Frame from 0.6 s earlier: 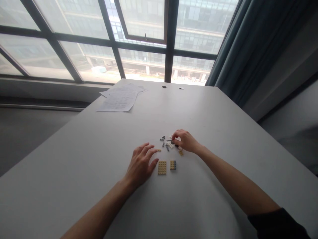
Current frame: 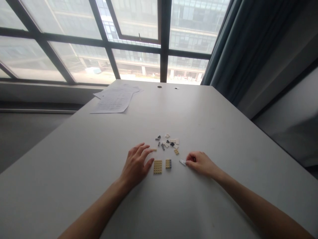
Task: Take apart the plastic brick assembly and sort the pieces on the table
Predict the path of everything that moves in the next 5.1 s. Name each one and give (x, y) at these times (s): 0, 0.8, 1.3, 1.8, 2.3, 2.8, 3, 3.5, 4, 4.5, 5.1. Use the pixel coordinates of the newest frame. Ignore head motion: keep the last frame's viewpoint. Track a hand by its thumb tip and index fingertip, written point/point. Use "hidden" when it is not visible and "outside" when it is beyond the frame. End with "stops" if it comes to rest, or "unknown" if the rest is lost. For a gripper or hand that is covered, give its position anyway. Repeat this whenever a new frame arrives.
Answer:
long gray plate: (183, 162) (184, 164) (184, 164) (184, 164) (188, 158) (182, 160) (180, 162) stops
long white plate: hidden hidden hidden hidden hidden (186, 169) (186, 169) (187, 168) (196, 152) (183, 165) (184, 165)
left hand: (152, 158)/(153, 151) (151, 158)/(153, 151) (161, 151)/(162, 143) (169, 145)/(166, 144) (189, 171)/(185, 165) (172, 162)/(171, 157) (173, 168)/(173, 164) (179, 177)/(184, 169) (179, 183)/(183, 169) (180, 186)/(183, 170) (172, 171)/(174, 158)
right hand: (188, 163)/(188, 164) (184, 168)/(183, 160) (185, 167)/(183, 160) (185, 167)/(183, 160) (191, 161)/(185, 155) (185, 159)/(181, 159) (187, 159)/(179, 160) (189, 171)/(184, 165) (198, 151)/(190, 152) (184, 169)/(183, 162) (184, 169)/(182, 159)

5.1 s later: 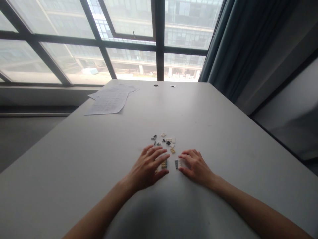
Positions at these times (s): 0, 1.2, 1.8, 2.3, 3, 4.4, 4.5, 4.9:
long gray plate: (159, 146) (159, 146) (159, 146) (159, 145) (148, 136) (173, 162) stops
left hand: (166, 170)/(169, 157) (144, 157)/(145, 151) (152, 153)/(152, 148) (160, 148)/(158, 143) (144, 136)/(153, 132) (172, 164)/(174, 161) stops

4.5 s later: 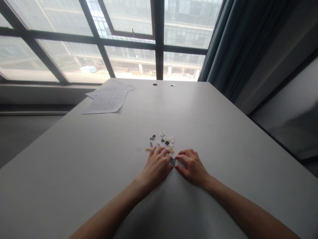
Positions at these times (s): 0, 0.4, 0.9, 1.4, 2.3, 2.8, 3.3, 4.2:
small black piece: (154, 136) (154, 136) (154, 136) (154, 136) (154, 136) (154, 137) (151, 140) (149, 142)
left hand: (171, 165)/(173, 161) (172, 165)/(173, 161) (151, 149)/(150, 141) (142, 150)/(142, 145) (157, 144)/(155, 143) (152, 138)/(155, 136) (151, 141)/(151, 139) (148, 143)/(150, 142)
right hand: (178, 166)/(175, 159) (177, 166)/(175, 159) (178, 166)/(176, 158) (177, 166)/(175, 159) (178, 164)/(176, 158) (178, 164)/(176, 158) (178, 164)/(176, 159) (175, 146)/(172, 141)

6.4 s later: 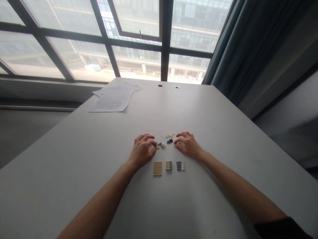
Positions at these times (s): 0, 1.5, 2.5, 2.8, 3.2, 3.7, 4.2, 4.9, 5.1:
wide tan plate: (176, 144) (170, 180) (172, 182) (175, 182) (175, 181) (175, 182) (175, 182) (172, 179) (172, 179)
narrow tan plate: (157, 148) (157, 148) (160, 157) (166, 180) (168, 184) (169, 184) (169, 182) (169, 180) (169, 180)
left hand: (155, 148)/(156, 148) (156, 147)/(156, 148) (158, 157)/(160, 160) (163, 177)/(164, 179) (164, 178)/(168, 174) (159, 179)/(162, 178) (167, 193)/(170, 186) (168, 202)/(172, 185) (168, 202)/(172, 185)
right hand: (176, 146)/(175, 144) (171, 183)/(168, 179) (174, 184)/(172, 180) (177, 184)/(175, 180) (178, 183)/(175, 178) (172, 187)/(168, 179) (181, 182)/(179, 177) (174, 181)/(173, 176) (173, 180)/(173, 176)

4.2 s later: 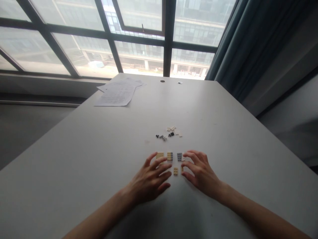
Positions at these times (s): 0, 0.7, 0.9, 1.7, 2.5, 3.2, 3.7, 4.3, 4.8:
left hand: (168, 180)/(170, 175) (168, 188)/(172, 173) (168, 188)/(173, 173) (163, 171)/(165, 164) (155, 138)/(159, 138) (156, 141)/(158, 140) (156, 141)/(158, 142) (160, 142)/(158, 141) (160, 143)/(160, 140)
right hand: (182, 171)/(180, 167) (174, 170)/(174, 166) (174, 170)/(174, 166) (175, 169)/(174, 162) (166, 141)/(165, 141) (164, 144)/(164, 142) (164, 141)/(165, 142) (164, 142)/(165, 142) (167, 142)/(164, 141)

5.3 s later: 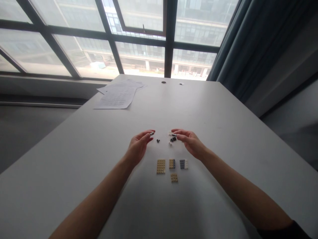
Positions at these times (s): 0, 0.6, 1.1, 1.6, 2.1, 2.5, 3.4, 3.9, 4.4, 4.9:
short gray plate: (173, 135) (183, 154) (183, 154) (183, 155) stops
short gray plate: (152, 133) (179, 152) (180, 153) (180, 155) stops
left hand: (150, 134)/(154, 134) (179, 154)/(179, 150) (178, 151)/(179, 151) (179, 154)/(181, 155) (180, 154)/(181, 156) (178, 153)/(180, 152) (154, 144)/(155, 141) (160, 142)/(157, 141) (152, 143)/(157, 141) (155, 146)/(156, 146)
right hand: (176, 136)/(172, 136) (185, 156)/(183, 153) (184, 154)/(181, 150) (184, 155)/(184, 155) (184, 154)/(183, 154) (185, 153)/(183, 151) (176, 140)/(173, 138) (173, 141)/(171, 141) (177, 141)/(175, 141) (175, 145)/(175, 145)

